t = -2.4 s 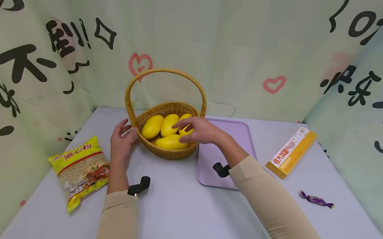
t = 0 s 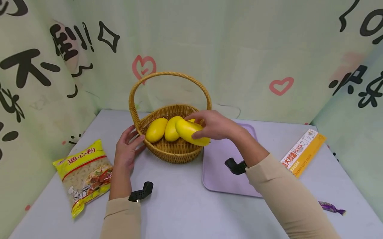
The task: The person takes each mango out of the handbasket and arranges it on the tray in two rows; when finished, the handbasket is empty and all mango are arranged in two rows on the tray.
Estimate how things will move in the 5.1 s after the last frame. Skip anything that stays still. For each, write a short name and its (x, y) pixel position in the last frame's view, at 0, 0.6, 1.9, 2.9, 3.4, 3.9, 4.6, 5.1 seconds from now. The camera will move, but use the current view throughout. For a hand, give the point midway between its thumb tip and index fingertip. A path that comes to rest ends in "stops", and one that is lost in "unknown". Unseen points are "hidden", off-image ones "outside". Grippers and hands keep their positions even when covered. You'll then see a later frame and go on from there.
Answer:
yellow mango: (192, 133) (215, 137) (221, 135) (215, 133) stops
right hand: (194, 129) (216, 132) (223, 127) (217, 126) (219, 124) (225, 120) (207, 125) (191, 126)

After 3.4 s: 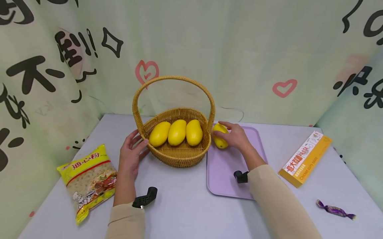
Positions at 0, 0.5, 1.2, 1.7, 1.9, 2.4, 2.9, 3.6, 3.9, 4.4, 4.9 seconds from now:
yellow mango: (194, 133) (194, 133) (194, 133) (194, 133) (194, 133) (194, 133) (192, 134) (191, 135) (190, 136) (190, 135) (188, 138)
right hand: (222, 127) (228, 123) (210, 128) (195, 129) (190, 127) (190, 124) (194, 129) (191, 133) stops

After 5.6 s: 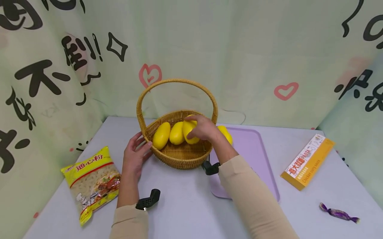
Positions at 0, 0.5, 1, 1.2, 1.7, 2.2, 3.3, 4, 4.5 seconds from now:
yellow mango: (191, 130) (194, 124) (196, 125) (198, 127) (207, 131) (219, 134) (248, 138) (246, 138) (244, 141)
right hand: (192, 128) (195, 124) (197, 126) (199, 128) (208, 131) (220, 135) (247, 135) stops

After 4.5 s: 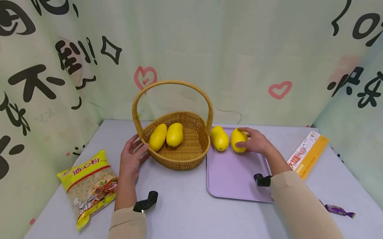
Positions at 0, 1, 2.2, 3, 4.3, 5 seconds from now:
yellow mango: (239, 140) (237, 137) (233, 135) stops
right hand: (241, 136) (242, 133) (222, 130) (198, 123) (179, 125) (179, 129)

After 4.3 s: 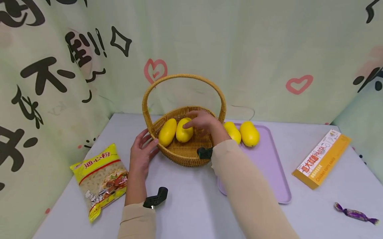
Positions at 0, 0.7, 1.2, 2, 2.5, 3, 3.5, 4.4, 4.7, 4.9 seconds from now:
yellow mango: (184, 130) (187, 130) (187, 126) (188, 123) (198, 126) (213, 132) (231, 140) (243, 159) (243, 164) (242, 166)
right hand: (190, 121) (190, 125) (190, 120) (190, 118) (200, 121) (214, 127) (231, 135) (240, 152) (239, 158) (238, 160)

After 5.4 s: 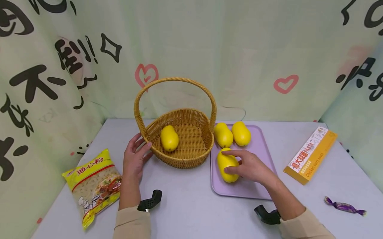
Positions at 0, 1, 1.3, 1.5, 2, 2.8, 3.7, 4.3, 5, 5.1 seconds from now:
yellow mango: (169, 138) (169, 138) (169, 138) (169, 138) (169, 138) (169, 138) (169, 138) (166, 143) (170, 132) (170, 129)
right hand: (228, 161) (227, 150) (224, 140) (218, 135) (199, 130) (180, 130) (174, 132) (169, 141) (173, 130) (174, 128)

